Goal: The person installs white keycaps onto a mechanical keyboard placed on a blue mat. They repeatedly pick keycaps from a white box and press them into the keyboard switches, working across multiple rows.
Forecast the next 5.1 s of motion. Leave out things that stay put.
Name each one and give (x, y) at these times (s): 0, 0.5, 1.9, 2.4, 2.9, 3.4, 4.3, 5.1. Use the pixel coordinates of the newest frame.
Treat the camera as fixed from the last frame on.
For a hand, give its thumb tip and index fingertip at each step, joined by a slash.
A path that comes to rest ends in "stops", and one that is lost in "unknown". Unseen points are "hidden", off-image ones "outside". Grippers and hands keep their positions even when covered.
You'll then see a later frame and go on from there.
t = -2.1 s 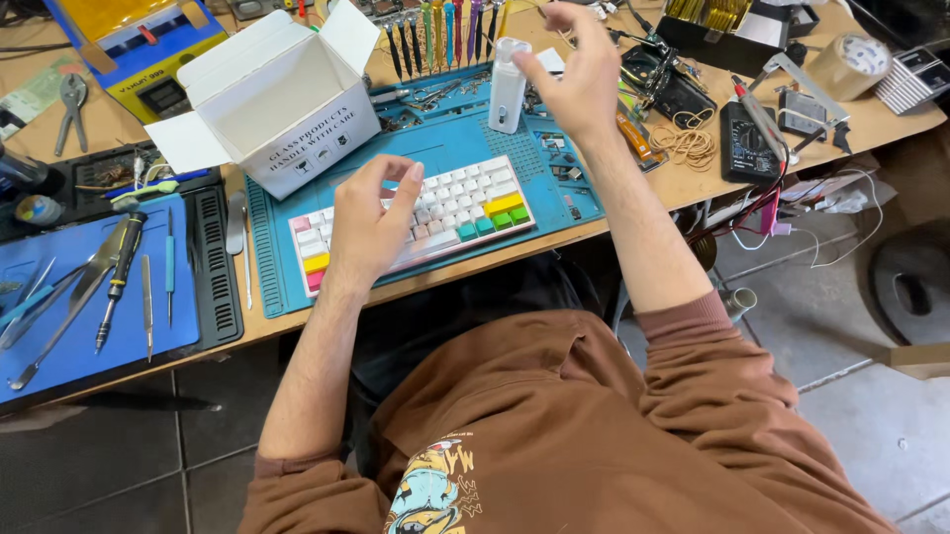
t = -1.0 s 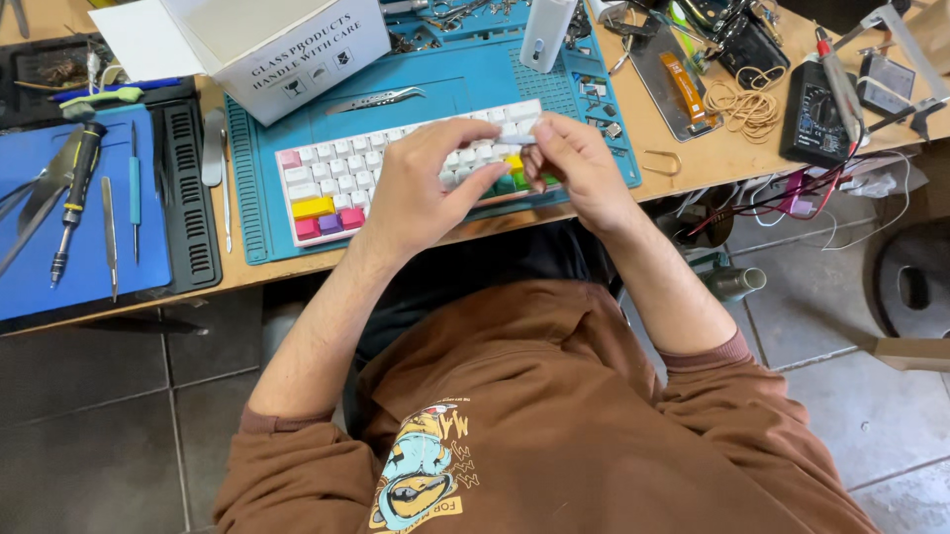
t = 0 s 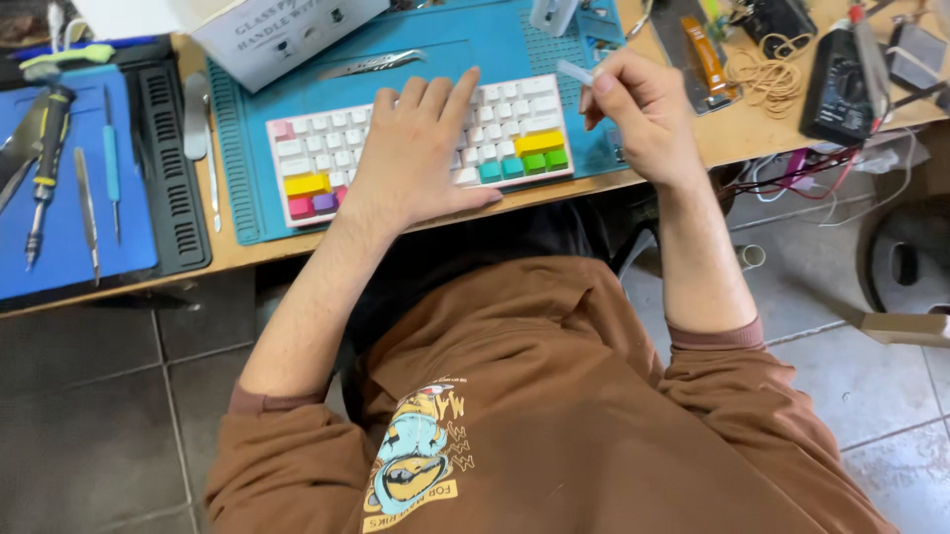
translucent keycap puller: (576, 73) hidden hidden outside (474, 70) (502, 18) hidden hidden
white keycap: (509, 89) (509, 89) hidden outside (456, 73) (477, 131) hidden hidden
left hand: (499, 198)/(473, 72) (501, 188)/(464, 89) (509, 194)/(457, 106) (506, 198)/(462, 104) (470, 87)/(461, 61) (496, 140)/(483, 117) (464, 162)/(437, 69) (482, 195)/(446, 105)
right hand: (596, 74)/(591, 105) (545, 81)/(581, 88) (495, 87)/(527, 81) outside (480, 44)/(510, 87) outside/(516, 65) (499, 85)/(540, 82) (478, 93)/(518, 86)

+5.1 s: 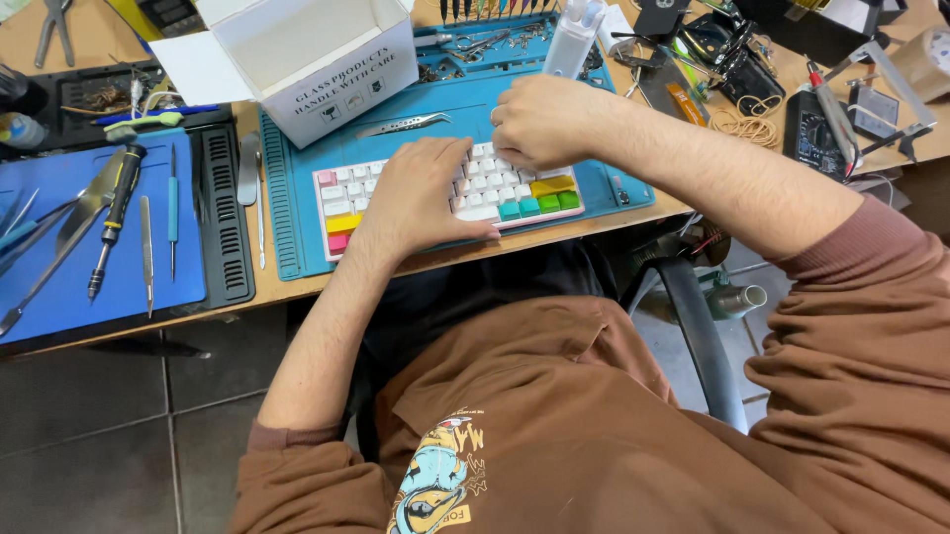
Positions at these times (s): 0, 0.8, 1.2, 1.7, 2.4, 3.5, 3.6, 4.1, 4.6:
translucent keycap puller: hidden (493, 149) (488, 154) (479, 155) (485, 158) (519, 132) hidden hidden hidden
white keycap: hidden (482, 154) (479, 164) (471, 168) (472, 174) hidden hidden hidden hidden
left hand: (501, 240)/(468, 164) (488, 164)/(481, 142) (485, 166)/(478, 155) (482, 172)/(473, 161) (481, 180)/(473, 165) (392, 73)/(365, 47) (475, 183)/(448, 118) (489, 240)/(459, 147) (491, 246)/(460, 147)
right hand: (494, 153)/(529, 147) (503, 129)/(526, 166) (492, 138)/(508, 175) (488, 142)/(491, 184) (499, 138)/(508, 181) (525, 134)/(555, 146) (503, 145)/(534, 142) (485, 153)/(516, 140) (481, 160)/(511, 147)

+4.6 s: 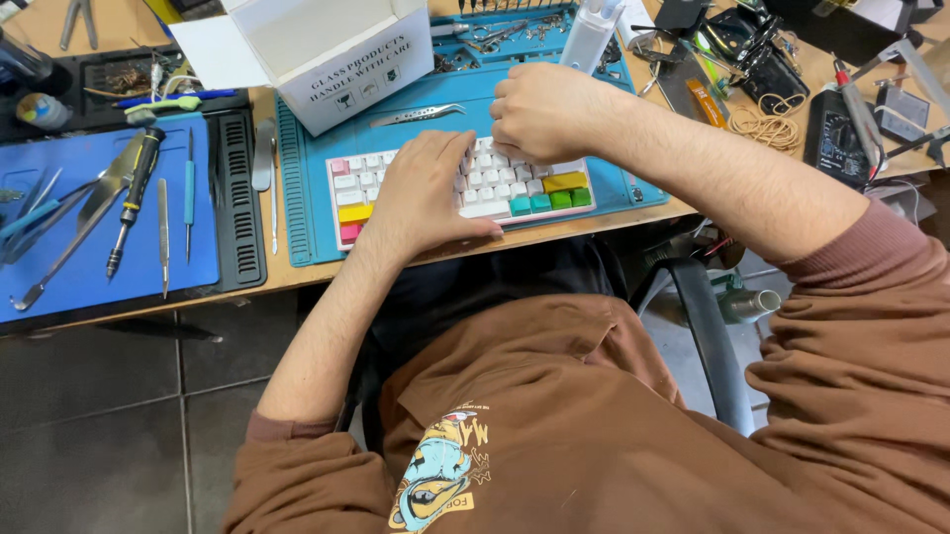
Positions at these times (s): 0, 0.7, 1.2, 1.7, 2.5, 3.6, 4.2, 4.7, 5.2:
translucent keycap puller: hidden (492, 111) (486, 147) (564, 113) hidden (499, 111) (496, 124) (522, 121) (506, 103)
white keycap: (489, 135) (477, 119) (475, 153) outside hidden hidden hidden hidden hidden
white keycap: (478, 147) (478, 147) (478, 147) (478, 147) (478, 147) (483, 119) (489, 163) hidden hidden
left hand: (503, 239)/(474, 139) (479, 146)/(452, 98) (490, 157)/(482, 142) (314, 10)/outside (491, 244)/(463, 149) (483, 149)/(462, 103) (498, 167)/(481, 154) (333, 27)/outside (482, 237)/(450, 142)
right hand: (495, 152)/(526, 140) (496, 80)/(537, 118) (498, 120)/(511, 164) (583, 97)/(597, 139) (483, 146)/(518, 138) (504, 86)/(545, 123) (515, 99)/(527, 151) (531, 112)/(564, 145) (473, 146)/(494, 137)

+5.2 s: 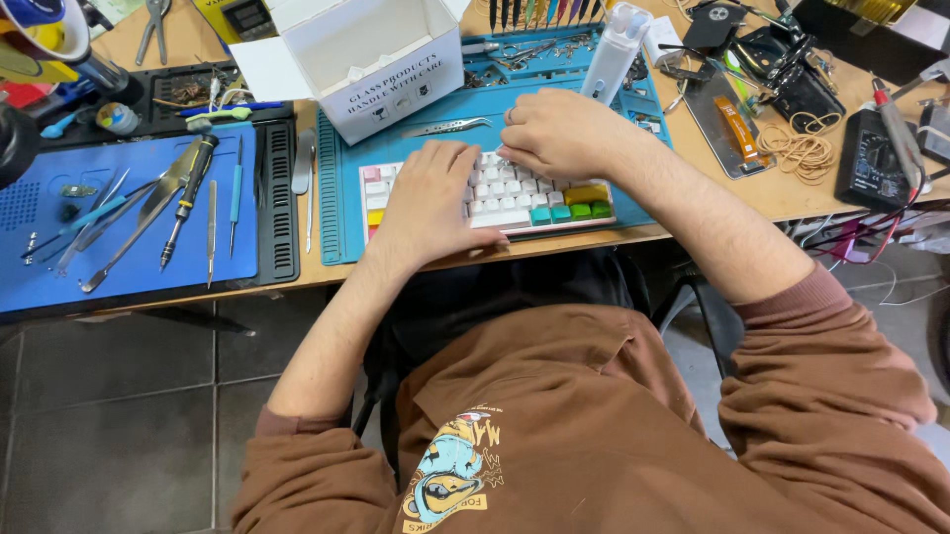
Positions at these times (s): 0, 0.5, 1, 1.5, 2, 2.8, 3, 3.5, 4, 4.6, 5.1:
translucent keycap puller: (532, 116) (516, 98) (500, 78) (517, 168) (535, 135) hidden hidden hidden hidden hidden (478, 121)
white keycap: (488, 157) (492, 127) (496, 91) (506, 170) (517, 196) hidden hidden hidden hidden hidden hidden
white keycap: (479, 160) (479, 160) (479, 160) (479, 160) (479, 160) (479, 160) (479, 160) hidden hidden hidden (466, 123)
left hand: (505, 244)/(478, 152) (512, 244)/(475, 161) (507, 247)/(472, 145) (511, 183)/(503, 161) (529, 199)/(513, 188) (491, 228)/(459, 139) (486, 247)/(459, 159) (492, 248)/(460, 164) (492, 250)/(462, 161) (489, 245)/(463, 162) (491, 224)/(462, 130)
right hand: (500, 157)/(520, 149) (488, 166)/(520, 160) (493, 87)/(541, 78) (527, 147)/(550, 184) (559, 117)/(561, 161) (495, 149)/(531, 147) (483, 159)/(515, 149) (473, 159)/(512, 149) (472, 164)/(512, 156) (467, 160)/(513, 157) (484, 116)/(526, 134)

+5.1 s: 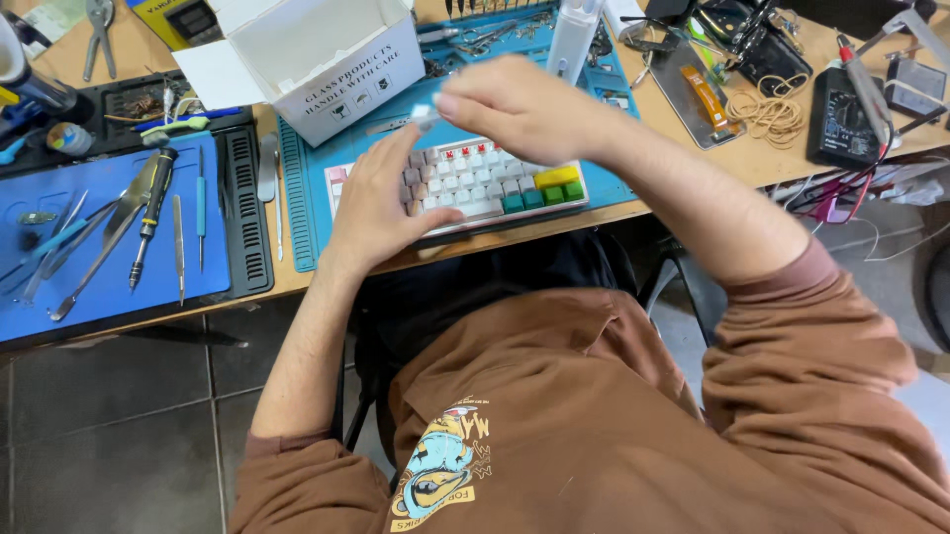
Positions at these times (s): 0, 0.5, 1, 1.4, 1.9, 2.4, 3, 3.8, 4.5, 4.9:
translucent keycap puller: (435, 113) (455, 157) (507, 107) (477, 121) hidden hidden hidden (449, 168) stops
white keycap: (422, 116) (445, 161) (374, 95) hidden hidden hidden hidden hidden hidden hidden
white keycap: (428, 154) (428, 154) (428, 154) (428, 154) (428, 154) hidden hidden (455, 188) (447, 185) (445, 181)
left hand: (463, 216)/(424, 123) (456, 164)/(445, 153) (380, 96)/(367, 83) (315, 45)/(295, 18) (451, 234)/(409, 154) (455, 242)/(404, 157) (453, 236)/(404, 135) (455, 195)/(442, 181) (446, 194)/(439, 179) (442, 190)/(438, 176)
right hand: (439, 106)/(486, 122) (470, 143)/(468, 175) (525, 100)/(539, 139) (487, 122)/(500, 140) (433, 143)/(461, 136) (426, 161)/(447, 149) unknown

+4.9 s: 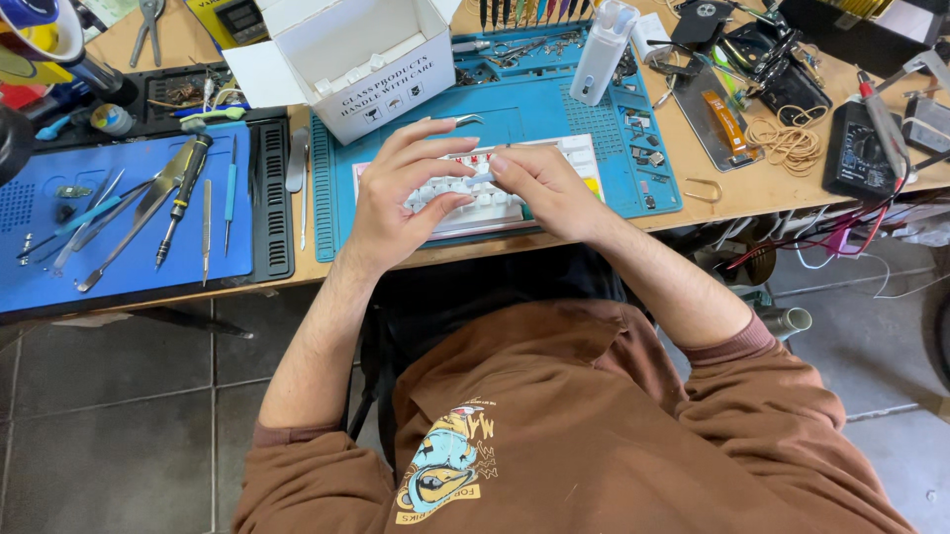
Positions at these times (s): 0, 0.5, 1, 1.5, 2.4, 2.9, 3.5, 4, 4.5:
translucent keycap puller: (484, 174) (536, 139) (555, 134) (529, 150) hidden hidden (463, 128) (496, 155) (551, 121)
white keycap: (477, 182) (342, 87) (328, 38) hidden hidden hidden hidden hidden hidden
white keycap: (440, 160) (440, 160) (440, 160) (440, 160) (440, 160) (447, 153) (457, 141) (488, 161) (447, 125)
left hand: (476, 190)/(473, 176) (359, 93)/(347, 70) (334, 49)/(319, 22) (435, 146)/(415, 92) (461, 244)/(410, 152) (458, 244)/(411, 145) (461, 173)/(447, 128) (496, 166)/(490, 156) (447, 122)/(438, 117)
right hand: (499, 159)/(497, 197) (553, 128)/(572, 164) (570, 127)/(576, 138) (535, 138)/(564, 147) (441, 162)/(469, 156) (431, 155)/(469, 153) (475, 116)/(511, 157) (509, 134)/(515, 172) (579, 103)/(578, 149)

